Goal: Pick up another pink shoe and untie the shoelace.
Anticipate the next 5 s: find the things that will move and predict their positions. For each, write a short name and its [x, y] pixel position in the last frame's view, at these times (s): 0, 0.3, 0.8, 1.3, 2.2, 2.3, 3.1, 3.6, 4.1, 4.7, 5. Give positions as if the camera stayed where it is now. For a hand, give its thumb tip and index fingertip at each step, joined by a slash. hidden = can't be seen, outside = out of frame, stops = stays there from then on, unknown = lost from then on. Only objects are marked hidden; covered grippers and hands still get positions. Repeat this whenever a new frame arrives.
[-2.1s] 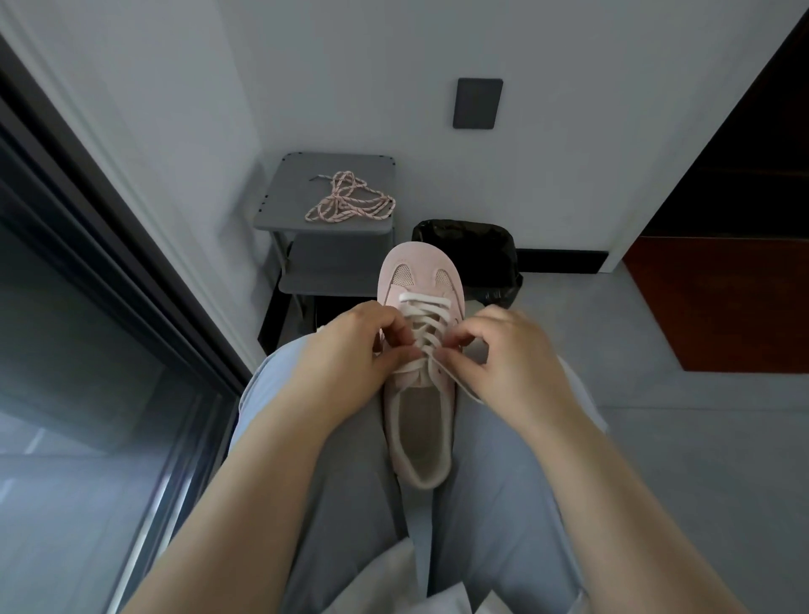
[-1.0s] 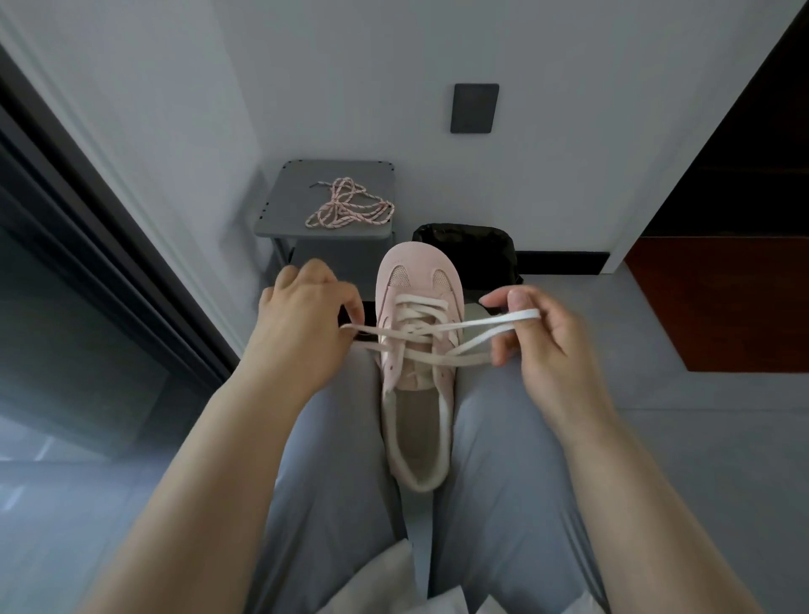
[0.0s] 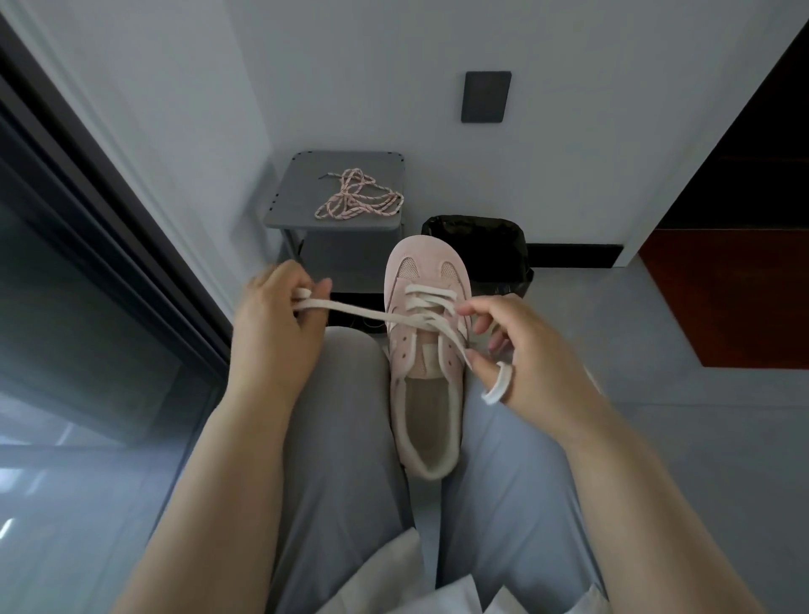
left hand: [325, 285]/[311, 299] [387, 328]/[404, 307] [414, 315]/[408, 316] [422, 325]/[420, 324] [309, 290]/[312, 244] [306, 278]/[305, 249] [386, 330]/[384, 310] [416, 304]/[410, 301] [405, 297]/[405, 301] [383, 315]/[387, 288] [377, 301]/[373, 275]
right hand: [463, 352]/[454, 313] [512, 394]/[494, 311] [429, 322]/[438, 323] [445, 299]/[448, 310] [530, 266]/[510, 289] [521, 267]/[509, 295] [550, 257]/[540, 275] [504, 319]/[500, 266] [447, 307]/[451, 306] [441, 301]/[448, 309] [421, 311]/[433, 317]

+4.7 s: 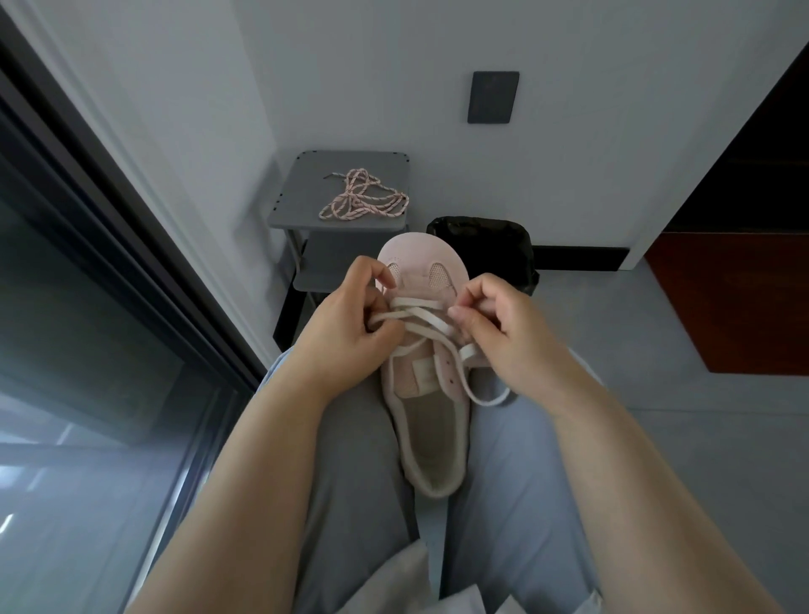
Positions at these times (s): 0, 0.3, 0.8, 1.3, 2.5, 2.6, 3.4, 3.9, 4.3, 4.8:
white shoelace: [425, 319] [423, 314] [424, 309] [427, 307] [433, 308] [433, 307] [448, 307] [437, 296] [430, 299] [429, 316]
left hand: [391, 320]/[395, 292] [384, 306]/[380, 279] [298, 260]/[318, 257] [353, 286]/[342, 298] [425, 285]/[427, 277] [426, 294]/[430, 285] [417, 240]/[417, 240] [368, 281]/[365, 284] [285, 246]/[304, 263] [401, 282]/[379, 289]
right hand: [449, 307]/[456, 315] [429, 317]/[442, 323] [514, 257]/[505, 278] [468, 327]/[484, 320] [453, 285]/[456, 292] [436, 307]/[442, 300] [499, 261]/[512, 265] [557, 272]/[545, 271] [458, 314]/[463, 273] [469, 291]/[465, 299]

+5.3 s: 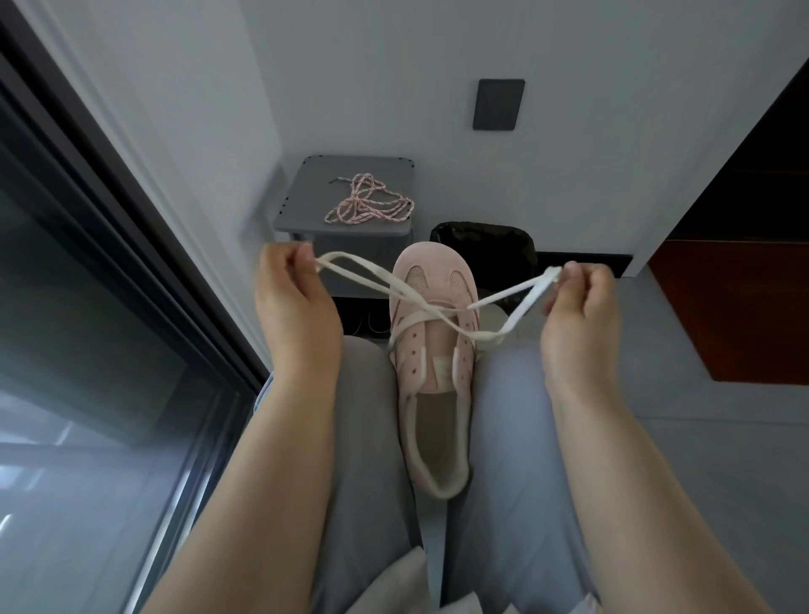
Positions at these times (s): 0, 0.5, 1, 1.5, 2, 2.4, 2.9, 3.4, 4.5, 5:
pink sneaker: [434, 368] [434, 368] [434, 368] [434, 368] [434, 368] [434, 368] [434, 368] [434, 368] [456, 323] [432, 395]
white shoelace: [437, 313] [441, 311] [449, 309] [441, 319] [464, 331] [452, 324] [452, 322] [492, 286] [522, 254] [497, 285]
left hand: [295, 245]/[308, 251] [397, 266]/[383, 265] [388, 286]/[390, 286] [377, 270]/[378, 276] [404, 289]/[405, 292] [412, 289]/[405, 292] [397, 279]/[393, 289] [441, 280]/[437, 278] [430, 309]/[420, 289] [425, 381]/[419, 377]
right hand: [571, 263]/[552, 276] [465, 298]/[472, 275] [576, 269]/[571, 266] [452, 300]/[467, 299] [531, 256]/[518, 268] [472, 303]/[470, 304] [467, 289]/[469, 288] [485, 241]/[461, 255] [491, 226]/[480, 229] [487, 256]/[488, 268]

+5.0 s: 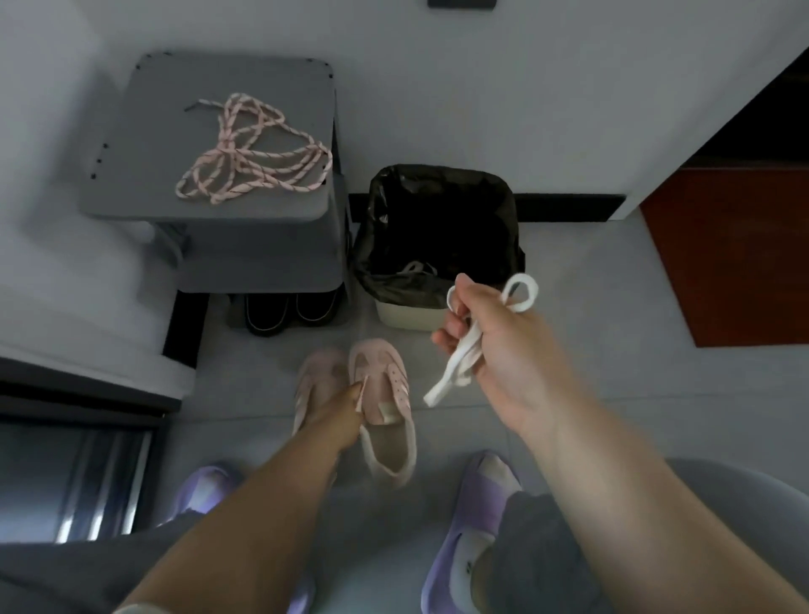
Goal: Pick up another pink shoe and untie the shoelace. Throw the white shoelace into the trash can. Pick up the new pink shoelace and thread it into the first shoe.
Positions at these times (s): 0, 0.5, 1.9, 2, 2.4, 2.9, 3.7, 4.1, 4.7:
pink sneaker: [383, 409] [382, 416] [382, 416] [382, 416] [382, 416] [382, 416] [382, 416] [382, 412] [391, 425]
white shoelace: [470, 339] [474, 315] hidden hidden hidden hidden hidden hidden hidden
pink patterned shoelace: [250, 165] [250, 165] [250, 165] [240, 174] [210, 173] [439, 249] [465, 370] [464, 359] [473, 374]
left hand: [374, 396]/[366, 382] [325, 335]/[332, 313] [282, 370]/[290, 352] [269, 324]/[268, 304] [193, 147]/[260, 170] [200, 174]/[195, 163] [376, 453]/[386, 429] [378, 448]/[377, 419] [369, 417]/[373, 415]
right hand: [453, 281]/[455, 313] [475, 275]/[448, 281] [281, 198]/[293, 183] [282, 183]/[286, 183] [219, 190]/[202, 191] [778, 259]/[676, 255] [473, 338]/[459, 346] [489, 328]/[473, 331] [502, 291]/[526, 317]

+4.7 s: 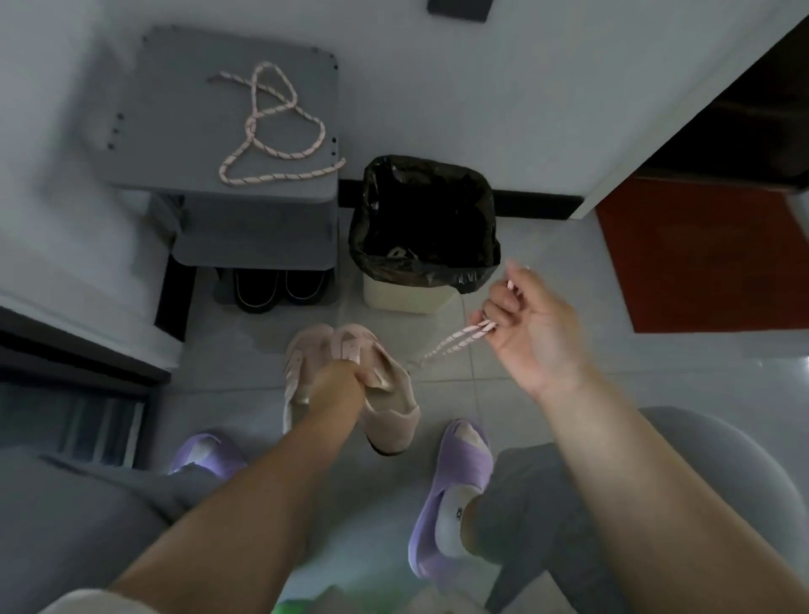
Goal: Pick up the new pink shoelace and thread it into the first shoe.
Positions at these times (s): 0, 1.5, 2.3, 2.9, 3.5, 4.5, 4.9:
pink sneaker: [378, 386] [405, 572] [372, 550] stops
pink patterned shoelace: [473, 332] outside [427, 543] [390, 377] [339, 329] [323, 379] [328, 460]
left hand: [360, 377]/[363, 377] [382, 609]/[344, 474] [102, 447]/[205, 539] [199, 335]/[237, 342] [237, 353]/[271, 365] [335, 460]/[341, 444] [391, 512]/[409, 470]
right hand: [498, 264]/[517, 286] outside [668, 607]/[538, 575] [519, 465]/[505, 505] [290, 441]/[314, 385] [377, 383]/[375, 415] [567, 391]/[564, 417]

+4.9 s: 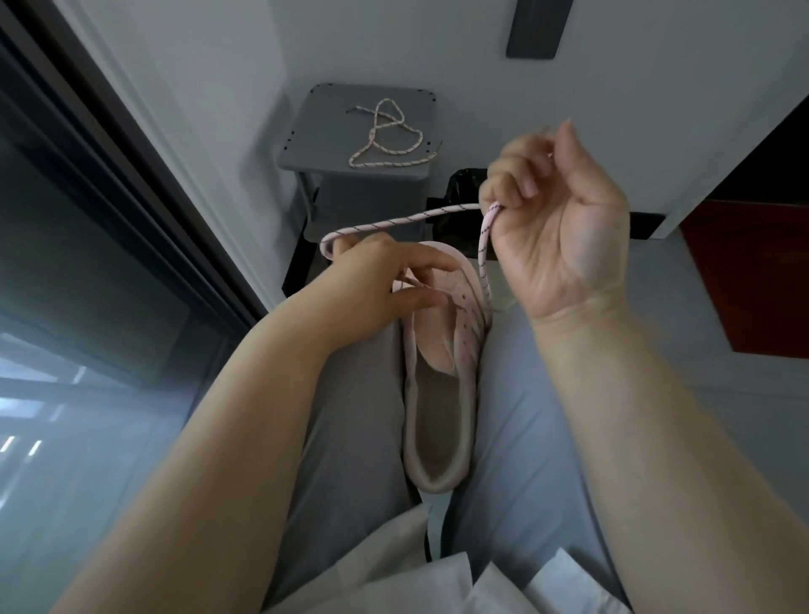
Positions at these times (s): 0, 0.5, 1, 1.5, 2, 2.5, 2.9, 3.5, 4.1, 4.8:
pink patterned shoelace: [423, 216] [448, 231] [427, 213] [420, 202] [415, 202] [417, 205] [419, 215] [434, 253] stops
left hand: [455, 299]/[469, 275] [431, 215]/[440, 240] [362, 186]/[383, 200] [334, 187]/[355, 199] [326, 186]/[349, 199] [344, 194]/[365, 205] [364, 199]/[386, 214] [394, 247]/[390, 182] [376, 274]/[393, 276] [393, 286]/[398, 283]
right hand: [544, 129]/[548, 155] [452, 241]/[469, 266] [484, 194]/[501, 240] [530, 183]/[527, 232] [565, 175]/[593, 216] [507, 181]/[510, 228] [465, 256]/[463, 252] [480, 263]/[481, 270] [463, 282]/[456, 282] [457, 282]/[453, 275]

